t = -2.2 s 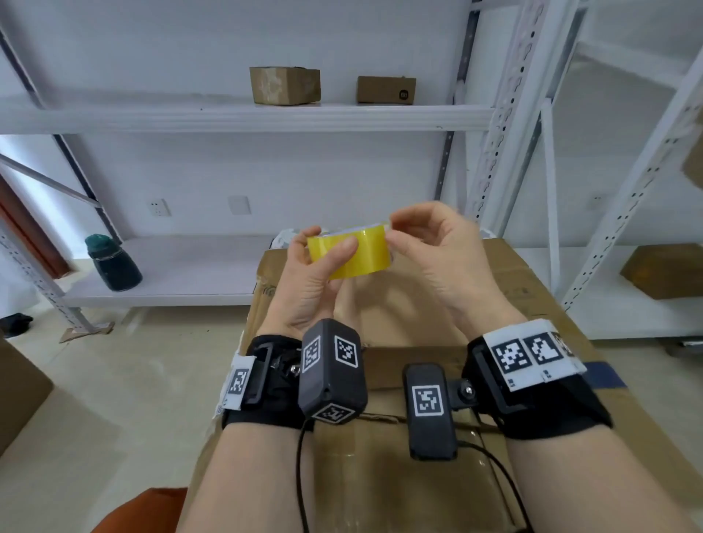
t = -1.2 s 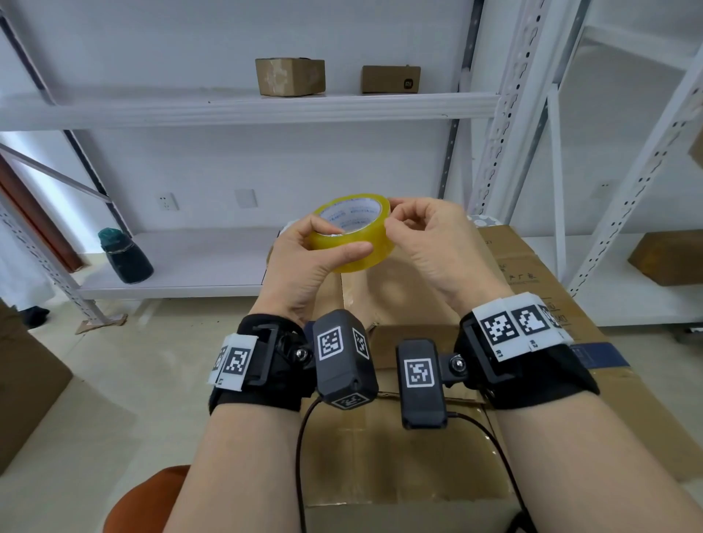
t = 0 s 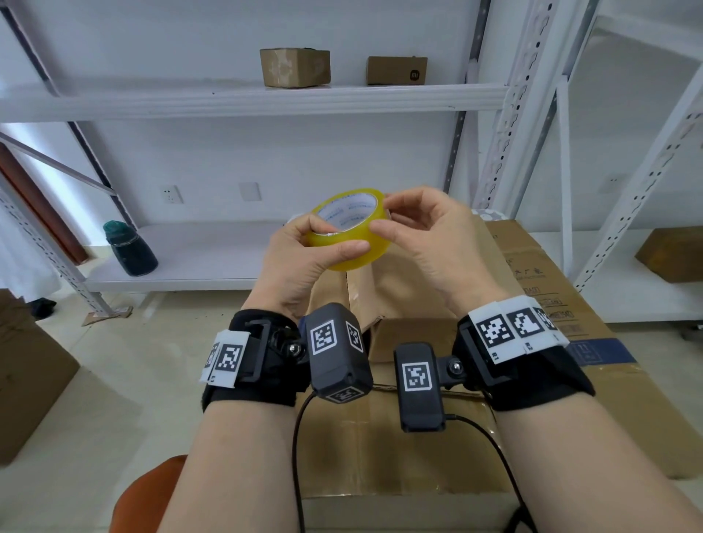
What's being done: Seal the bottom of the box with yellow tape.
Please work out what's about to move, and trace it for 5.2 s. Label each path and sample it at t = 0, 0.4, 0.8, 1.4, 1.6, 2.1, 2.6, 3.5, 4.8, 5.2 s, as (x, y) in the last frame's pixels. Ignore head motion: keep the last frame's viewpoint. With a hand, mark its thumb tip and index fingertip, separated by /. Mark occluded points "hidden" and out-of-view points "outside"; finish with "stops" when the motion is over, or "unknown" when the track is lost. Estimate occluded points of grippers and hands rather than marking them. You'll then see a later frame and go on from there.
yellow tape roll: (349, 227) (347, 229) (340, 221) (351, 232) (361, 241) (357, 257) (353, 260) (343, 236) (348, 234) (372, 213)
left hand: (373, 252)/(331, 238) (367, 247)/(331, 239) (367, 243)/(330, 234) (370, 256)/(336, 246) (378, 268)/(342, 252) (357, 271)/(337, 260) (351, 267)/(330, 259) (365, 266)/(325, 249) (371, 259)/(336, 248) (378, 232)/(373, 246)
right hand: (371, 226)/(386, 206) (378, 226)/(383, 213) (373, 222)/(377, 218) (393, 221)/(394, 222) (370, 237)/(378, 202) (380, 240)/(371, 225) (361, 252)/(364, 231) (368, 231)/(382, 209) (390, 234)/(392, 230) (371, 223)/(369, 216)

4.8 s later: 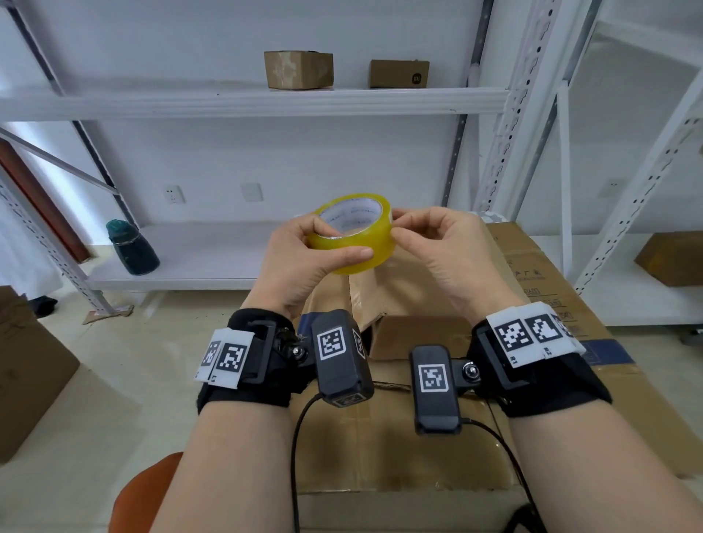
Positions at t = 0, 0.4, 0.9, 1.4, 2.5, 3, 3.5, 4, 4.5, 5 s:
yellow tape roll: (350, 232) (374, 212) (378, 214) (377, 222) (390, 229) (391, 233) (389, 239) (392, 237) stops
left hand: (373, 256)/(339, 246) (381, 230)/(375, 244) (344, 198)/(356, 176) (354, 212)/(354, 205) (360, 210)/(366, 199) (359, 216)/(359, 222) (362, 224)/(353, 224) (358, 215)/(369, 201) (362, 217)/(361, 220) (358, 208)/(362, 218)
right hand: (392, 233)/(394, 229) (373, 222)/(371, 215) (370, 193)/(355, 196) (366, 200)/(356, 205) (377, 198)/(364, 213) (376, 204)/(366, 219) (372, 214)/(365, 229) (382, 218)/(367, 222) (383, 222)/(370, 227) (387, 225)/(370, 226)

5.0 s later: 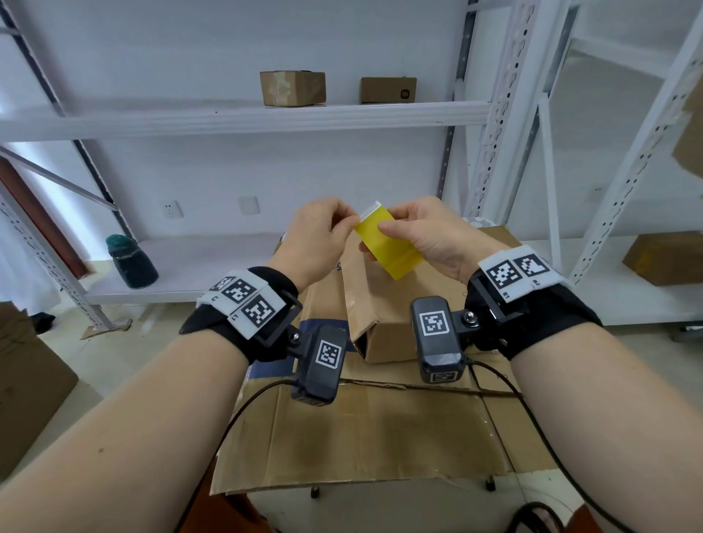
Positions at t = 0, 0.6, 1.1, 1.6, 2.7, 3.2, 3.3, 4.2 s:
yellow tape roll: (388, 242) (390, 242) (386, 246) (383, 249) (390, 241) (380, 264) (381, 266) (370, 268)
left hand: (352, 213)/(355, 222) (364, 216)/(359, 222) (358, 209)/(366, 194) (343, 200)/(351, 205) (335, 209)/(344, 211) (343, 197)/(349, 204) (346, 196)/(349, 202) (384, 231)/(390, 200)
right hand: (379, 227)/(364, 229) (378, 224)/(366, 228) (374, 230)/(362, 235) (377, 238)/(364, 243) (379, 229)/(382, 218) (354, 220)/(361, 218) (347, 215)/(355, 213) (367, 190)/(379, 186)

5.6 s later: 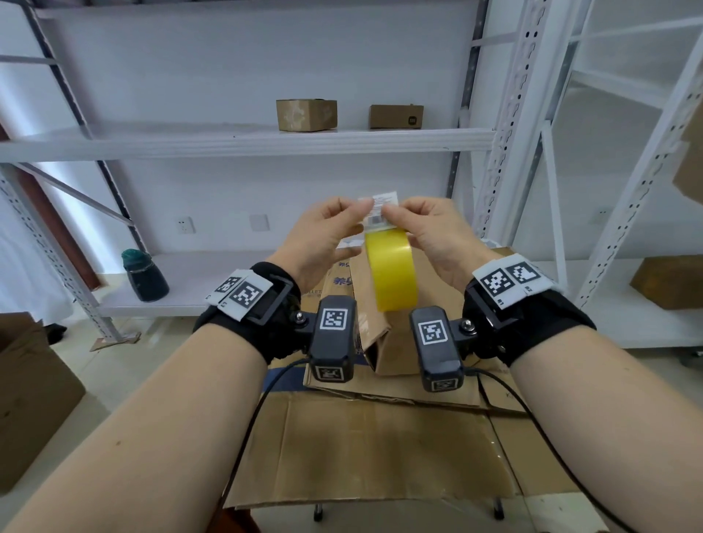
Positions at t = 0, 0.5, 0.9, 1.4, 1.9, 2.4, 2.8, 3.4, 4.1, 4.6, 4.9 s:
yellow tape roll: (392, 268) (445, 276) (448, 282) (456, 282) (464, 228) (467, 236) (475, 238) (501, 218) (449, 227) (417, 253) (418, 243)
plain brown cardboard box: (417, 310) (406, 309) (411, 313) (420, 312) (417, 177) (410, 250) (421, 256) (436, 274) (419, 292) stops
left hand: (377, 201)/(370, 218) (394, 282)/(383, 297) (405, 298)/(395, 309) (426, 287)/(391, 298) (410, 188)/(393, 156) (415, 256)/(385, 206) (409, 265)/(378, 211) (406, 277)/(428, 203) (400, 193)/(403, 214) (387, 198)/(375, 207) (380, 200)/(370, 207)
right hand: (381, 209)/(382, 220) (440, 225)/(436, 238) (442, 235)/(438, 248) (452, 234)/(447, 248) (476, 172)/(455, 186) (471, 174)/(454, 183) (468, 177)/(458, 190) (483, 158)/(470, 169) (396, 205)/(408, 211) (417, 178)/(435, 194) (452, 219)/(413, 227)

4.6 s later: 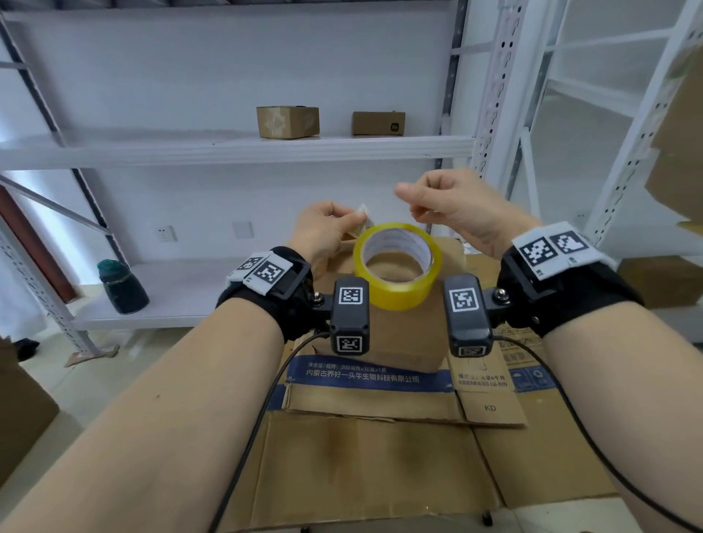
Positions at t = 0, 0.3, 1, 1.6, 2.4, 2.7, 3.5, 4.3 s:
yellow tape roll: (397, 265) (397, 255) (385, 221) (379, 218) (371, 218) (366, 218) (355, 217) (354, 215)
left hand: (365, 210)/(353, 218) (358, 211)/(348, 218) (347, 216)/(332, 217) (341, 219)/(322, 216) (325, 224)/(319, 221) (311, 224)/(307, 224) (296, 238)/(294, 241) (291, 245)/(295, 245)
right hand: (392, 191)/(411, 206) (429, 230)/(391, 239) (406, 194)/(400, 203) (388, 210)/(392, 191) (392, 228)/(385, 210) (385, 221)/(387, 212) (371, 202)/(366, 199) (380, 222)/(365, 209)

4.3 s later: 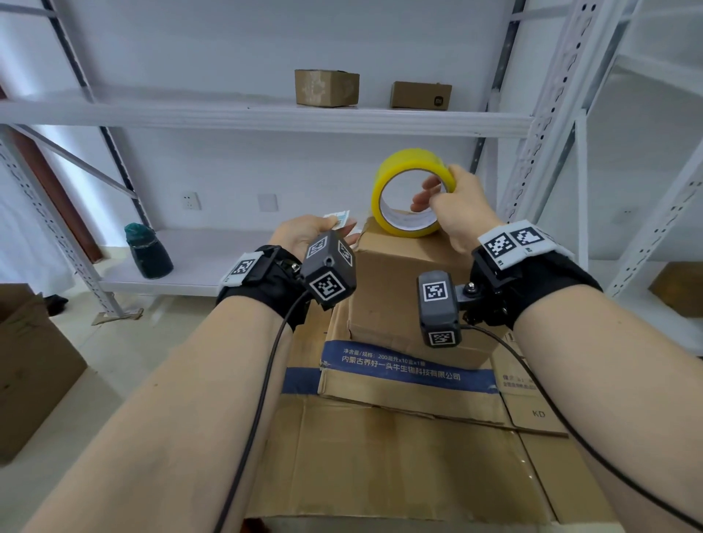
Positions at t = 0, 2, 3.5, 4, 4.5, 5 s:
yellow tape roll: (412, 193) (407, 195) (413, 187) (415, 191) (448, 197) (444, 199)
plain brown cardboard box: (411, 289) (413, 294) (413, 289) (417, 293) (429, 288) (433, 293)
left hand: (339, 223)/(345, 223) (361, 264)/(367, 268) (393, 264)/(402, 208) (400, 271)/(395, 209) (399, 273)/(398, 207) (412, 267)/(414, 202)
right hand: (438, 203)/(425, 188) (431, 201)/(421, 185) (438, 192)/(427, 176) (440, 195)/(428, 181) (479, 190)/(458, 180) (476, 191)/(454, 180)

